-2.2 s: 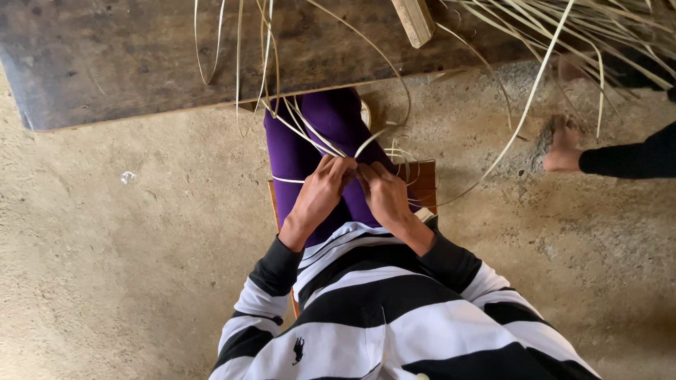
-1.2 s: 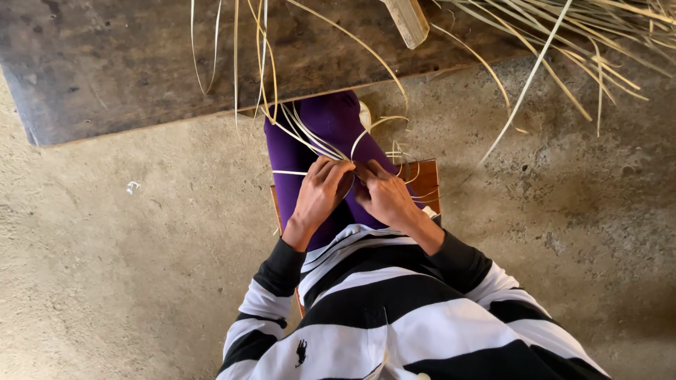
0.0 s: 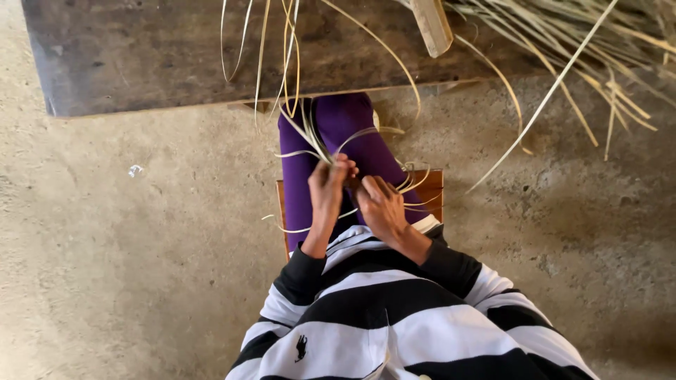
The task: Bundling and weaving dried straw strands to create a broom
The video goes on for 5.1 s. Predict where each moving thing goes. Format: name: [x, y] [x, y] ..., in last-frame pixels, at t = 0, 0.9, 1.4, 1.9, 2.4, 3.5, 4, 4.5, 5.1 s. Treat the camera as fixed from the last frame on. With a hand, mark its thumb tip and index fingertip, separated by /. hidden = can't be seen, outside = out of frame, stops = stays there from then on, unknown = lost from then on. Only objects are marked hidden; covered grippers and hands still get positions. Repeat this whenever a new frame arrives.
small bundle of straw strands: [346, 175] [346, 206] [343, 194] [347, 202] [251, 149] [365, 189] [367, 176] stops
left hand: [345, 162]/[347, 161] [161, 213]/[165, 209] [144, 207]/[168, 210] [122, 160]/[129, 172] [170, 119]/[187, 120] [356, 198]/[353, 197] [367, 178]/[359, 177] [373, 181]/[368, 182] [375, 176]/[367, 179]
right hand: [356, 186]/[361, 194] [507, 218]/[490, 199] [493, 205]/[487, 195] [587, 246]/[575, 237] [471, 214]/[473, 198] [374, 191]/[377, 195] [377, 185]/[379, 188] [379, 185]/[379, 183] [384, 183]/[382, 179]

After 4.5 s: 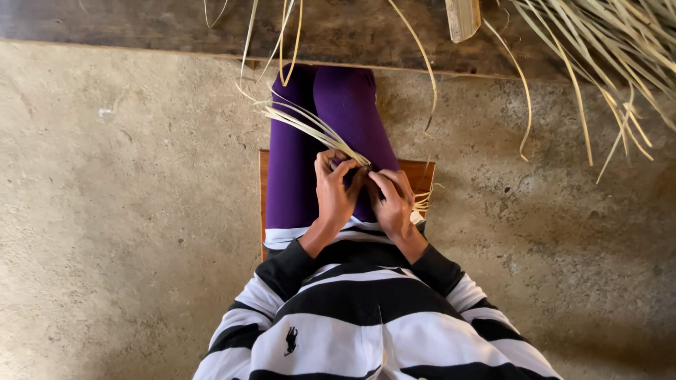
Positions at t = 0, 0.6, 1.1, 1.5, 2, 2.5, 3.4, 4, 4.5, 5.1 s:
small bundle of straw strands: [360, 160] [360, 159] [351, 154] [349, 153] [344, 149] [348, 156] [341, 159] [337, 167] stops
single long straw strand: [296, 46] [296, 46] [296, 46] [296, 46] [296, 46] [296, 46] [296, 46] [296, 46] [296, 46] [330, 100]
left hand: [365, 169]/[359, 169] [368, 163]/[359, 166] [372, 154]/[353, 174] [366, 151]/[356, 170] [362, 153]/[350, 155] [320, 118]/[319, 113] [278, 126]/[257, 113] [272, 104]/[265, 96] [286, 91]/[282, 85] [324, 109]/[318, 108]
right hand: [370, 174]/[371, 173] [376, 173]/[375, 168] [370, 175]/[373, 179] [377, 172]/[376, 174] [370, 181]/[373, 175] [382, 197]/[386, 204] [378, 200]/[380, 204] [368, 183]/[373, 180] [315, 113]/[316, 109] outside

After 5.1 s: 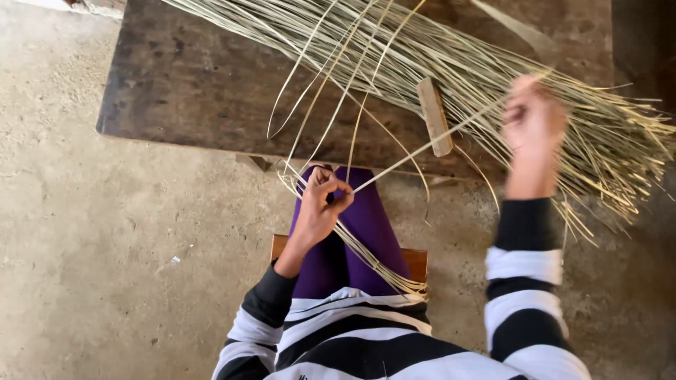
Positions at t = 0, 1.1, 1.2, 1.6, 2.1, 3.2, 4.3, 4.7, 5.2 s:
small bundle of straw strands: [349, 240] [349, 240] [349, 240] [367, 254] [373, 257] [372, 256] [378, 256] [377, 247] [367, 250]
single long straw strand: [357, 190] [409, 205] [414, 205] [393, 201] [390, 237] [379, 246] [389, 245] [400, 256] [383, 255]
left hand: [353, 196]/[349, 195] [396, 198]/[398, 208] [401, 200]/[403, 208] [387, 203]/[386, 204] [383, 245]/[383, 252] [375, 248]/[375, 252] [381, 252]/[381, 253] [383, 265]/[382, 274] [219, 319]/[230, 298]
right hand: [518, 90]/[527, 85] [412, 206]/[409, 207] [413, 206]/[414, 207] [392, 266]/[391, 262] [391, 271]/[390, 273] [390, 271]/[396, 270] [391, 282]/[402, 269] [396, 262]/[384, 260] [382, 253]/[384, 252]

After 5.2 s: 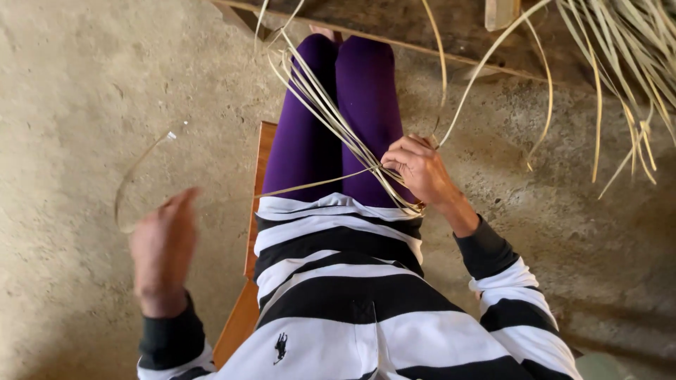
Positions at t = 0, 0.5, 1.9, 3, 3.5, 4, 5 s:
small bundle of straw strands: [364, 156] [361, 159] [365, 151] [369, 151] [369, 149] [368, 148] [359, 142]
single long straw strand: [380, 167] [376, 169] [377, 155] [385, 156] [386, 155] [384, 154] [375, 150]
left hand: [186, 215]/[200, 194] [352, 180]/[348, 165] [366, 164]/[371, 158] [365, 160]/[372, 153] [367, 162]/[373, 155] [366, 162]/[374, 155] [368, 162]/[368, 161]
right hand: [382, 162]/[384, 162] [378, 170]/[378, 166] [379, 155]/[379, 149] [383, 172]/[381, 165] [377, 169]/[377, 166] [375, 165]/[372, 166] [364, 151]/[361, 143]

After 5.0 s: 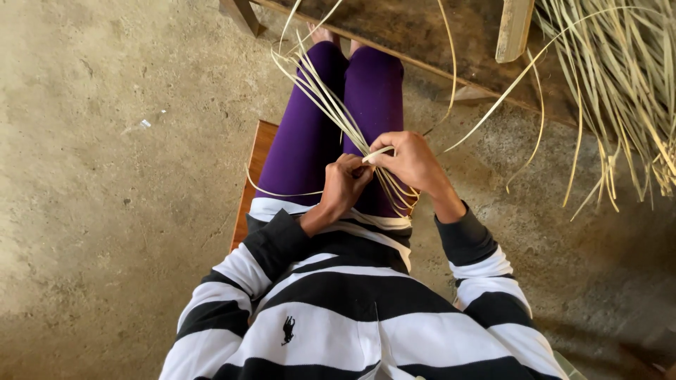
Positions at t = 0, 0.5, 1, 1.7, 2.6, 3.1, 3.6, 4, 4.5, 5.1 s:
single long straw strand: [380, 160] [387, 169] [394, 171] [389, 159] [389, 156] [389, 165] [389, 164] [393, 159] [397, 159] [391, 153]
right hand: [371, 160]/[369, 153] [386, 178]/[390, 175] [381, 171]/[388, 165] [384, 165]/[383, 161] [376, 172]/[381, 168] [380, 175]/[379, 175] [376, 176]/[379, 175] [390, 178]/[393, 167] [384, 177]/[390, 177] [378, 156]/[377, 161]

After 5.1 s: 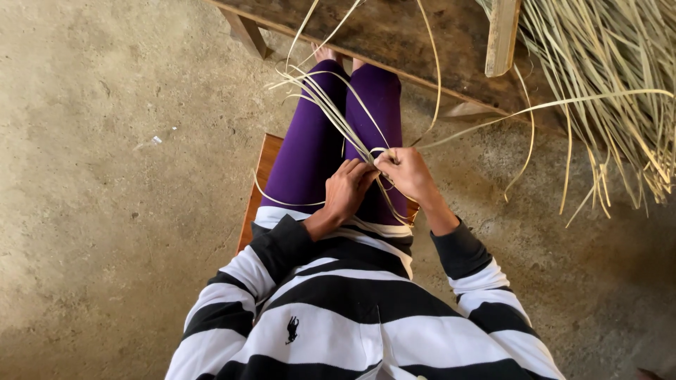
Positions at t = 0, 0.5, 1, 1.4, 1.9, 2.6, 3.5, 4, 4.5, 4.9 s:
single long straw strand: [391, 160] [398, 161] [399, 160] [398, 165] [396, 184] [401, 183] [384, 183] [377, 178] [375, 182] [374, 183]
left hand: [378, 171]/[374, 172] [379, 176]/[369, 172] [373, 177]/[372, 180] [378, 176]/[370, 175] [373, 173]/[368, 176] [383, 177]/[371, 179] [345, 142]/[338, 140] [128, 72]/[122, 94] [367, 193]/[368, 185] [367, 213]/[377, 194]
right hand: [379, 164]/[378, 168] [430, 183]/[405, 144] [656, 237]/[650, 241] [384, 178]/[380, 166] [387, 185]/[383, 181] [393, 196]/[395, 200] [379, 183]/[377, 186] [376, 181]/[378, 182] [374, 182]/[375, 180] [372, 181]/[373, 180]

